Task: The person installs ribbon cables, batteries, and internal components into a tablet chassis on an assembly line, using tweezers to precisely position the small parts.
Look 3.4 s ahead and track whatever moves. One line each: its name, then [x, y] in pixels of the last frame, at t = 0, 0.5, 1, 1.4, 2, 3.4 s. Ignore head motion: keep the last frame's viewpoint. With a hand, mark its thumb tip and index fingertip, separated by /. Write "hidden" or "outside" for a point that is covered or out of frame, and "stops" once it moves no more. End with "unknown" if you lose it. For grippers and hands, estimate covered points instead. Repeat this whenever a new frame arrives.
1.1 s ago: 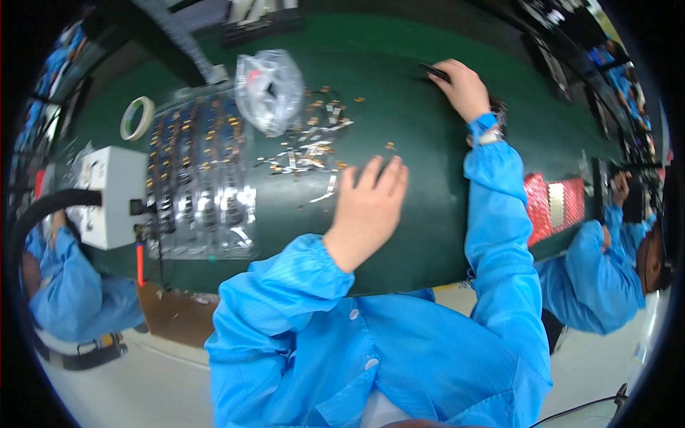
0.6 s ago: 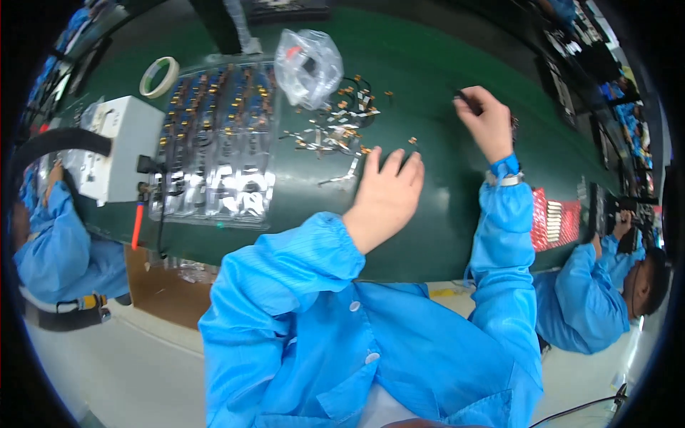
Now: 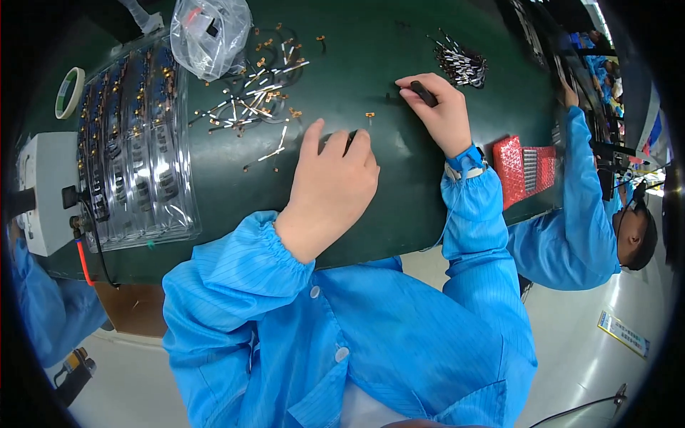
black tweezers: [422, 93] [400, 115] [424, 101] [404, 112] [383, 133] [492, 55]
left hand: [362, 171]/[363, 144] [359, 165]/[366, 133] [361, 164]/[372, 127] [364, 161]/[371, 126] [368, 163]/[366, 135] [311, 180]/[292, 127]
right hand: [404, 94]/[403, 80] [406, 108]/[396, 95] [408, 102]/[406, 91] [388, 108]/[386, 98] [378, 122]/[376, 108] [481, 56]/[481, 47]

